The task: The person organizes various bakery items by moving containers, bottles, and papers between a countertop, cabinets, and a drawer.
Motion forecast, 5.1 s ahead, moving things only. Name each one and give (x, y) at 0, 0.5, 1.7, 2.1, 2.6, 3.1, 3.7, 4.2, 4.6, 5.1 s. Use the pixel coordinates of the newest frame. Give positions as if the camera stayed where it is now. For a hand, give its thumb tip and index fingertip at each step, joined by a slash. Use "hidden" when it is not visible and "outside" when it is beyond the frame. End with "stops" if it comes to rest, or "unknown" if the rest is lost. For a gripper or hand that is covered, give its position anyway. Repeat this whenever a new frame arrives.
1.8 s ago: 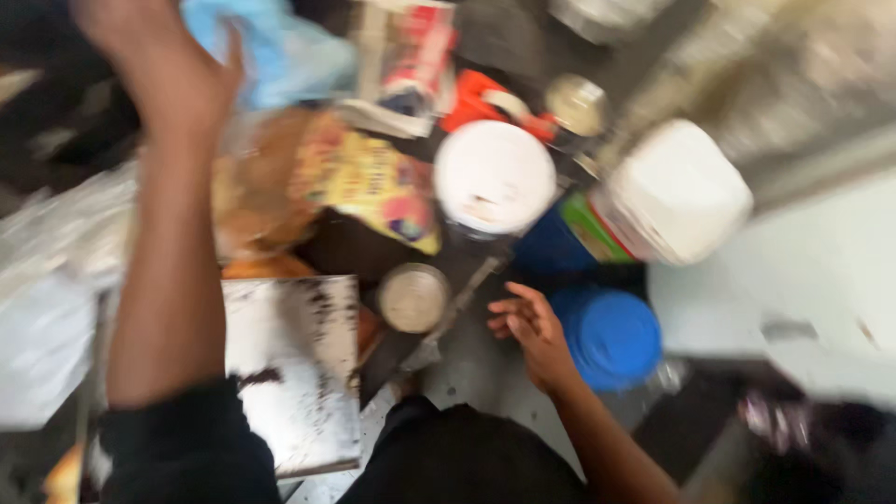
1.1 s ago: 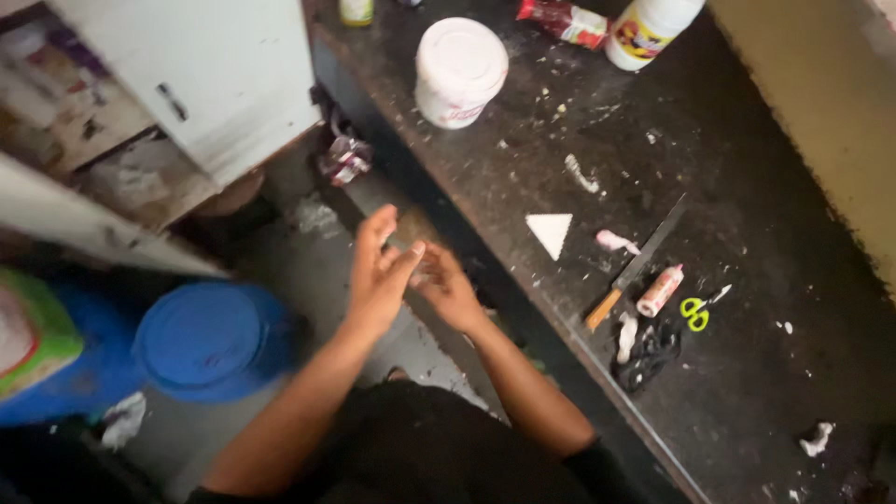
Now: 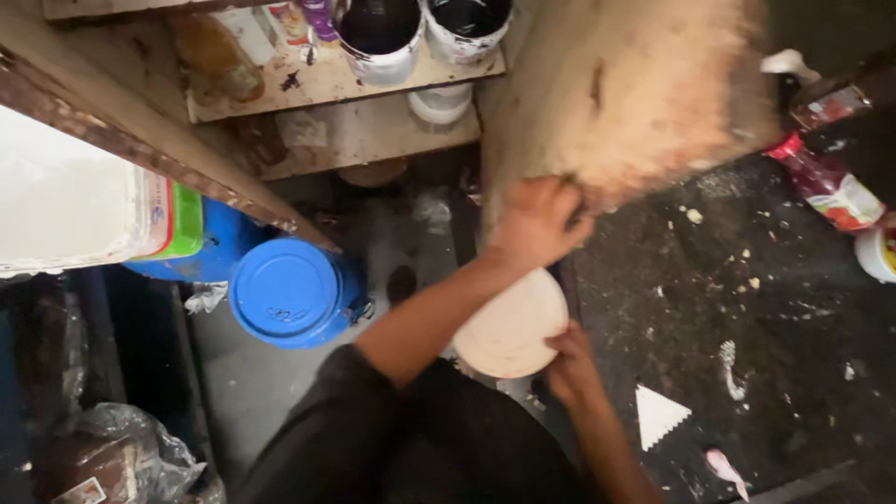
round white lidded tub: (510, 325) (379, 126) hidden hidden (367, 112) (367, 112) hidden hidden hidden hidden
white jar with red handle: (879, 249) hidden outside outside (666, 348) (358, 231) hidden hidden hidden hidden
white cabinet door: (623, 98) (575, 114) (445, 128) (457, 146) (642, 106) (463, 76) stops
square white bucket with green label: (84, 196) (84, 196) (84, 196) (84, 196) (84, 196) (84, 196) (84, 196) (84, 196) (84, 196) outside
left hand: (586, 215)/(570, 202) (511, 219)/(528, 179) (520, 267)/(502, 259) (536, 263)/(522, 235) (577, 243)/(574, 179) (380, 306)/(364, 260) (331, 298)/(286, 274) (295, 313)/(262, 313) (120, 244)/(137, 260) (135, 377)/(146, 367)
right hand: (546, 336)/(541, 310) (410, 192)/(411, 184) outside outside (748, 321)/(744, 304) (356, 228)/(367, 222) (342, 185)/(350, 179) (319, 172)/(324, 169) (357, 168)/(361, 167) (342, 310)/(344, 302)

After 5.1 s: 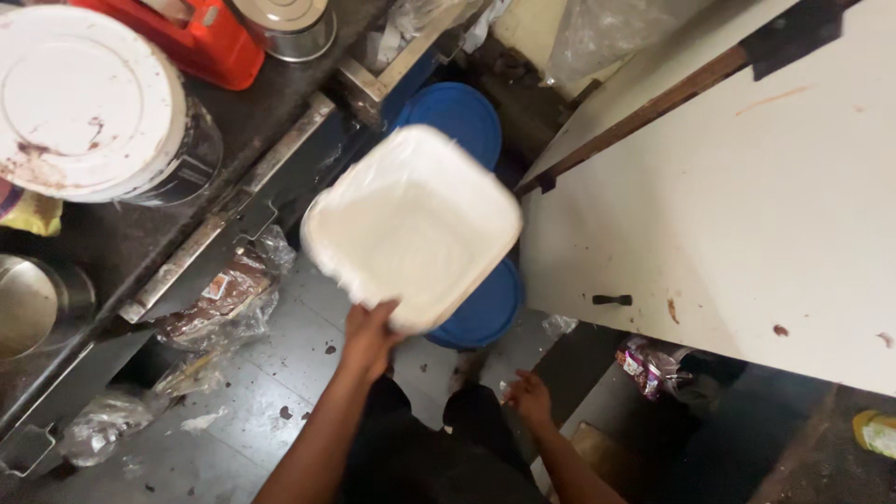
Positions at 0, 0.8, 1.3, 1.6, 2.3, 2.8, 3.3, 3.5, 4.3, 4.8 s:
white cabinet door with faded lettering: (728, 217) (728, 217) (728, 217) (728, 217) (728, 217) (728, 217) (728, 217) (728, 217) (738, 204) (674, 161)
square white bucket with green label: (413, 228) (261, 359) (259, 405) (262, 403) (271, 381) hidden hidden hidden hidden hidden
blue drum with writing on lid: (483, 308) (483, 308) (457, 284) (463, 287) (462, 266) (515, 101) (545, 8) outside outside outside
left hand: (393, 297)/(390, 286) (281, 405)/(282, 395) (285, 422)/(287, 419) (288, 405)/(297, 397) (407, 229)/(382, 238) (459, 36)/(413, 20) outside outside outside (658, 256)/(622, 152)
right hand: (515, 368)/(515, 359) (423, 28)/(376, 26) (505, 289)/(536, 283) (524, 287)/(535, 292) (530, 270)/(532, 266) (606, 140)/(611, 145) (575, 119)/(636, 92) (557, 100)/(615, 78) (450, 209)/(473, 161) (673, 280)/(753, 231)

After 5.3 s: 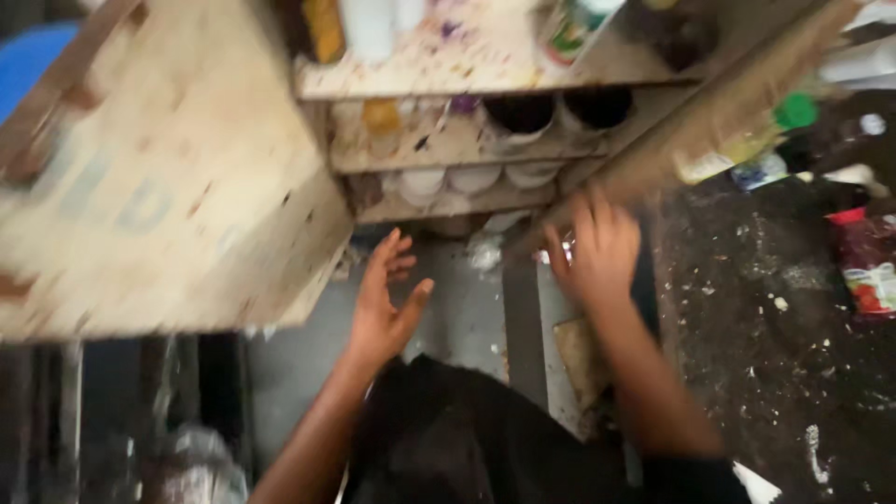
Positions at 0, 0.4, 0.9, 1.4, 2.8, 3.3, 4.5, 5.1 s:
white cabinet door: (693, 126) (758, 195) (617, 82) (653, 36) stops
yellow bottle with green cap: (742, 143) (742, 143) (742, 143) (742, 143) (663, 203) (388, 149) hidden hidden
dark purple syrup bottle: (798, 154) (798, 154) (798, 154) (798, 154) (731, 223) (494, 164) hidden hidden
red syrup bottle with red cap: (864, 262) (864, 262) (864, 262) (864, 262) (864, 262) hidden (863, 255) (641, 209)
clear jar with rolled white paper: hidden hidden (886, 54) (842, 78) hidden hidden hidden hidden
left hand: (423, 288)/(391, 240) (511, 179)/(500, 151) (526, 137)/(509, 78) (627, 114)/(628, 37) (668, 218)/(683, 184) (416, 160)/(372, 109) (519, 124)/(493, 74) (662, 250)/(644, 224)
right hand: (551, 229)/(578, 198) (667, 285)/(756, 310) (733, 205)/(754, 197) (762, 81)/(778, 82) (710, 231)/(732, 209) (465, 192)/(488, 131) (790, 245)/(862, 243) outside

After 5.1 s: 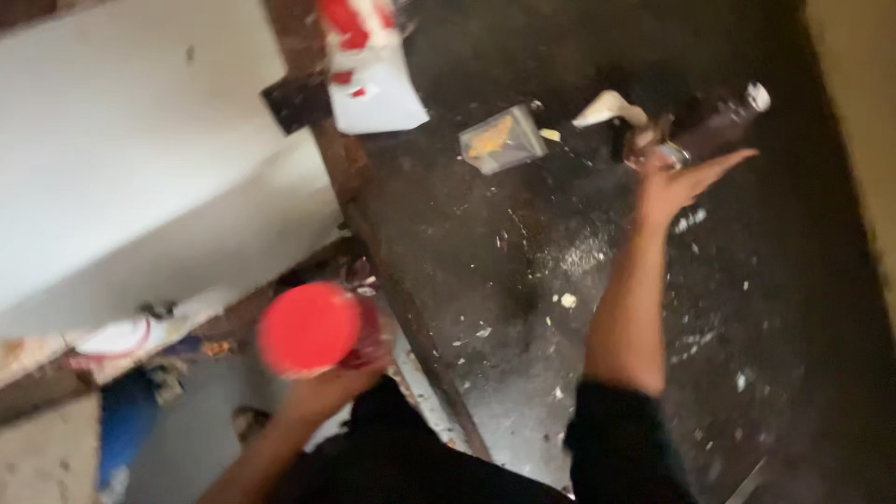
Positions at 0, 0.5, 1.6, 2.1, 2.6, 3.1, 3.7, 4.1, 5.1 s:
red syrup bottle with red cap: (325, 330) outside outside outside hidden hidden hidden hidden hidden
brown bottle with silver cap: (697, 132) (540, 228) outside outside hidden hidden hidden hidden hidden
small clear zip bag: (501, 140) (501, 140) (501, 140) (501, 140) (501, 140) (457, 115) (453, 38) stops
cream-colored piping bag: (609, 109) (609, 109) (609, 109) (609, 109) (609, 109) (609, 109) (604, 109) (516, 240) hidden
left hand: (380, 359)/(368, 310) outside outside outside (317, 395)/(340, 324) (452, 244)/(444, 206) (443, 238)/(427, 204) (456, 282)/(422, 219) (351, 407)/(369, 356)
right hand: (665, 144)/(758, 144) (526, 181)/(604, 122) outside (88, 416)/(81, 395) (389, 320)/(418, 274) (483, 118)/(495, 97) (572, 114)/(581, 79) (518, 239)/(522, 212) outside/(368, 468)

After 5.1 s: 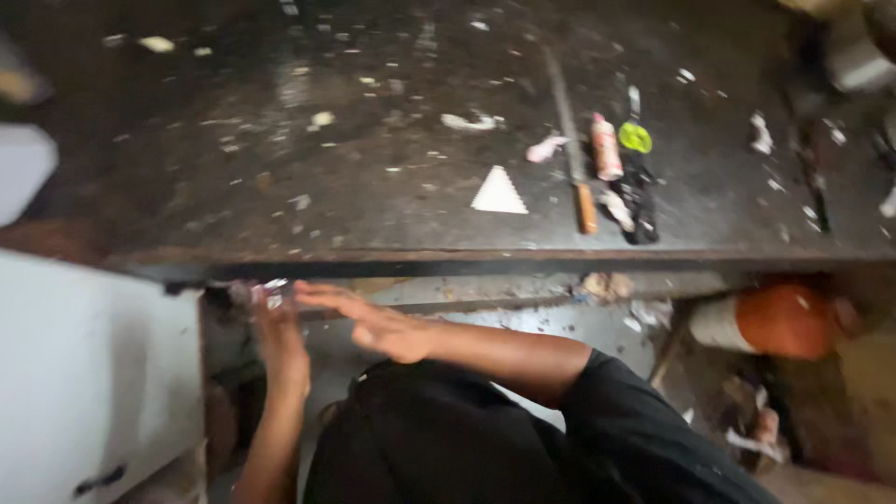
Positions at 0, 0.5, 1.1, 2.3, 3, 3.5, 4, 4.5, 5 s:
small pink piping bag: (545, 147) (545, 147) (578, 158) hidden hidden hidden hidden hidden hidden
small white piping bag: (617, 210) (617, 210) (610, 188) hidden hidden hidden hidden hidden hidden
small white piping bag with nozzle: (760, 133) (760, 133) hidden (792, 294) outside hidden hidden hidden hidden
long white piping bag: hidden (881, 183) (881, 183) (881, 183) (881, 183) (893, 167) (871, 295) hidden hidden
black-handled palette knife: (818, 196) (818, 196) (818, 196) (818, 196) (818, 196) (818, 196) (818, 196) (818, 196) (788, 172)
pile of chocolate shards: hidden (798, 130) (798, 130) (798, 130) (798, 130) (798, 130) (798, 130) (798, 130) (776, 137)
left hand: (277, 307)/(260, 283) (531, 193)/(515, 163) (562, 178)/(560, 175) (818, 291)/(823, 271) outside outside (880, 285)/(870, 270) (808, 169)/(792, 142) (771, 185)/(755, 159)
right hand: (359, 319)/(303, 303) (545, 209)/(549, 199) (593, 215)/(602, 193) (799, 277)/(780, 274) outside outside (877, 298)/(868, 289) (820, 241)/(829, 230) (806, 219)/(805, 203)

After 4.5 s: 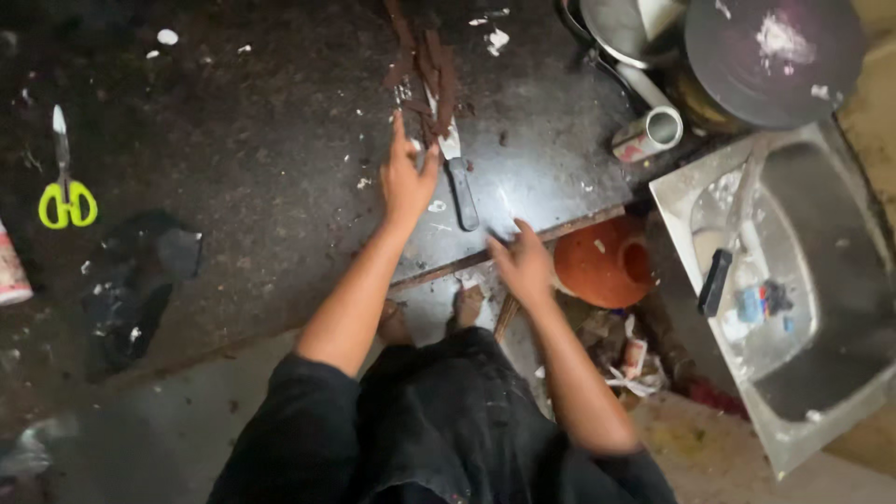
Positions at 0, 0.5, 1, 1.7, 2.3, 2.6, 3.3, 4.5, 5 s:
black-handled palette knife: (452, 161) (444, 150) (402, 22) (481, 120) (481, 120) (481, 120) (481, 120) (461, 33) (430, 44)
pile of chocolate shards: (424, 77) (399, 104) (406, 116) (402, 102) (402, 102) (402, 102) (402, 102) (402, 102) (382, 155)
rectangular chocolate piece: hidden hidden hidden (399, 216) (414, 234) (418, 191) hidden hidden hidden
left hand: (436, 155)/(400, 117) (371, 205)/(322, 178) (344, 192)/(294, 175) (332, 195)/(291, 178) stops
right hand: (496, 251)/(518, 225) (491, 213)/(490, 186) (408, 67)/(412, 39) (452, 148)/(431, 136) (427, 238)/(410, 226) (453, 210)/(438, 194) (623, 304)/(603, 301) (477, 76)/(476, 65) (466, 81)/(460, 73)

